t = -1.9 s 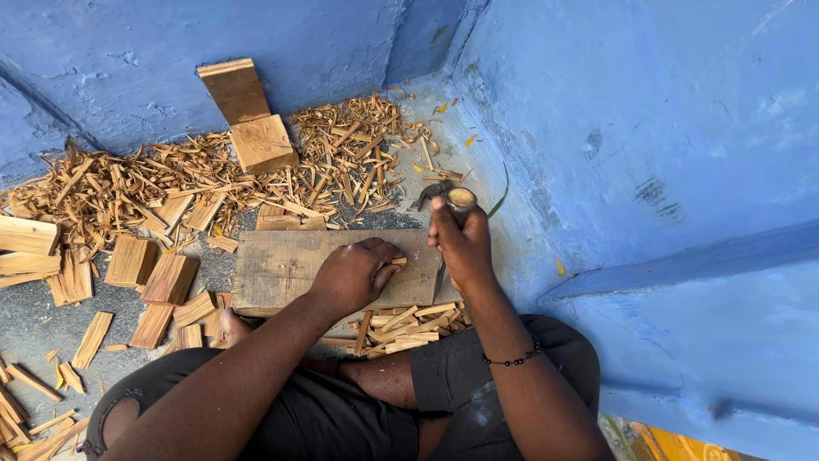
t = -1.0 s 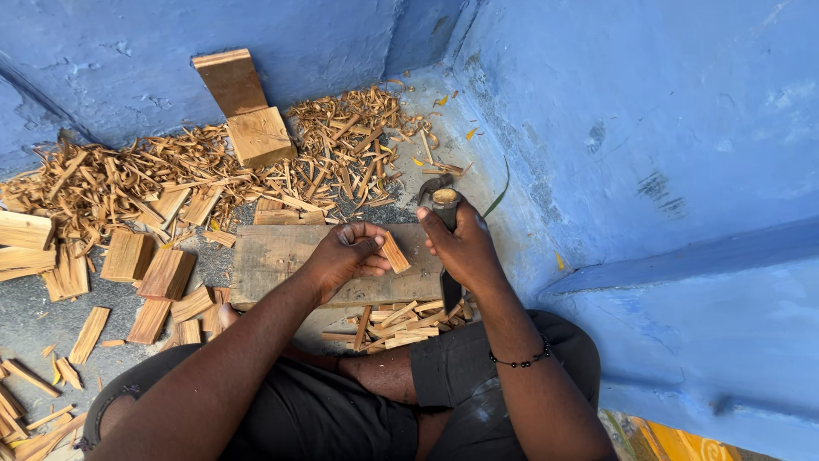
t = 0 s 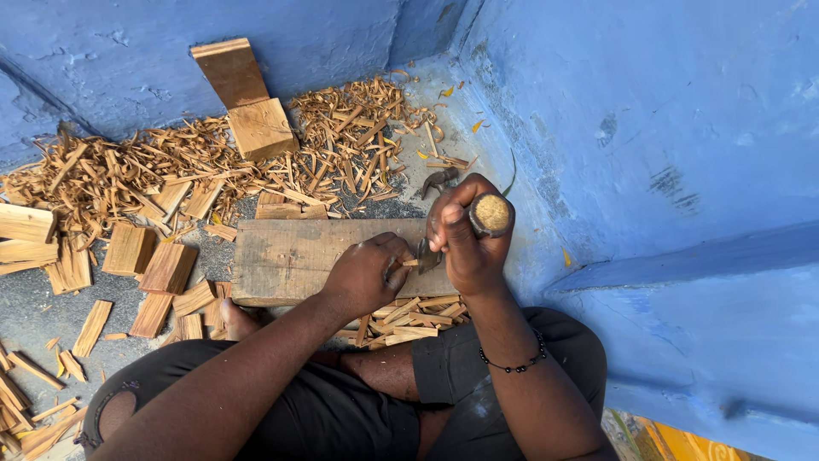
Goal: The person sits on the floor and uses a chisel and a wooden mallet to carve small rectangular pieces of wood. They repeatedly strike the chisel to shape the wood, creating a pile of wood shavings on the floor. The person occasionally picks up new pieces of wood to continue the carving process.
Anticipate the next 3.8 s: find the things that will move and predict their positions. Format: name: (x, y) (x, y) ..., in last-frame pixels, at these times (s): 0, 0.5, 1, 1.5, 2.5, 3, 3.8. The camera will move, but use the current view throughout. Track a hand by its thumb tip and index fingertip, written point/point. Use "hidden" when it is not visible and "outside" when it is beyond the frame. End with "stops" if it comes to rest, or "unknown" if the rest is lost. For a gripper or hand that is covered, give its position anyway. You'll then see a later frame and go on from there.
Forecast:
wide chisel with wooden handle: (466, 228) (456, 225) (454, 218) (480, 234) (450, 225) (434, 222) (479, 204)
left hand: (404, 275)/(403, 257) (405, 270)/(408, 253) (405, 271)/(411, 251) (406, 261)/(404, 251) (402, 263)/(400, 249) stops
right hand: (452, 208)/(454, 221) (427, 203)/(437, 216) (420, 203)/(429, 212) (444, 228)/(456, 231) (413, 203)/(430, 213) (397, 200)/(410, 211) (469, 180)/(476, 176)

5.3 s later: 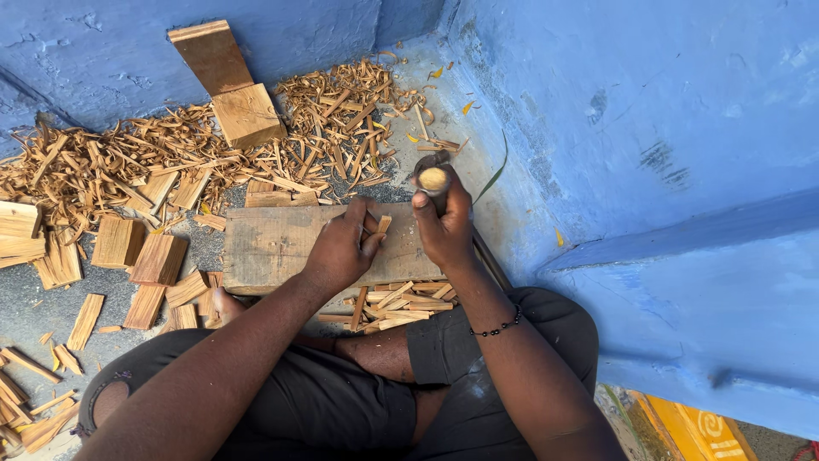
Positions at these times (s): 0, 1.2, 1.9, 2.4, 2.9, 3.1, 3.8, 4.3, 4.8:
wide chisel with wooden handle: (433, 195) (453, 204) (438, 204) (440, 222) (444, 215) (431, 205) (416, 192) (444, 190) (428, 193)
small rectangular wood piece: (383, 227) (402, 243) (393, 245) (395, 245) (392, 243) (389, 244) (379, 248) (377, 243) (376, 238)
left hand: (381, 238)/(375, 214) (402, 250)/(401, 239) (393, 250)/(394, 242) (392, 252)/(394, 241) (391, 250)/(391, 237) (390, 250)/(389, 238) (400, 251)/(388, 238) (381, 245)/(388, 218) (388, 241)/(391, 229)
right hand: (416, 196)/(416, 186) (424, 204)/(439, 194) (404, 186)/(423, 190) (397, 211)/(421, 210) (412, 202)/(431, 206) (396, 186)/(414, 194) (398, 181)/(414, 162) (429, 173)/(450, 163) (410, 177)/(422, 165)

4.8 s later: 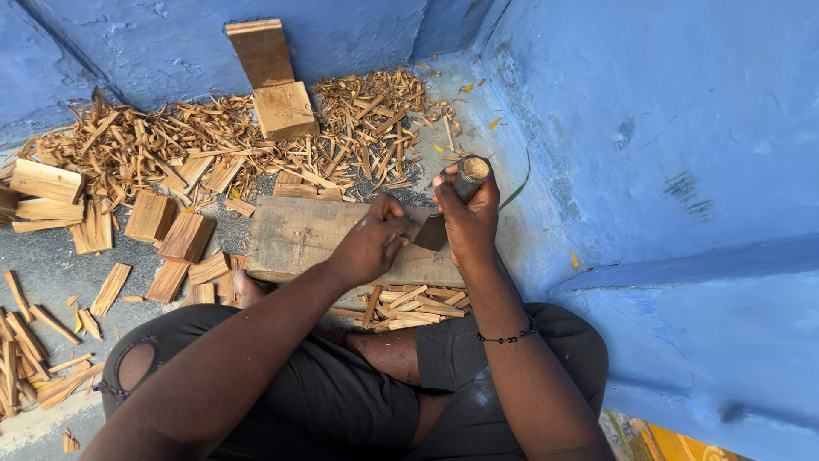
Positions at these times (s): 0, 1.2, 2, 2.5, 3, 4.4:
wide chisel with wooden handle: (453, 200) (473, 214) (479, 190) (465, 194) (473, 204) (487, 202)
small rectangular wood piece: (397, 238) (407, 244) (409, 242) stops
right hand: (437, 182)/(450, 172) (459, 198)/(468, 196) (479, 163)/(486, 166) (455, 174)/(466, 172) (458, 194)/(468, 191) (482, 177)/(493, 179)

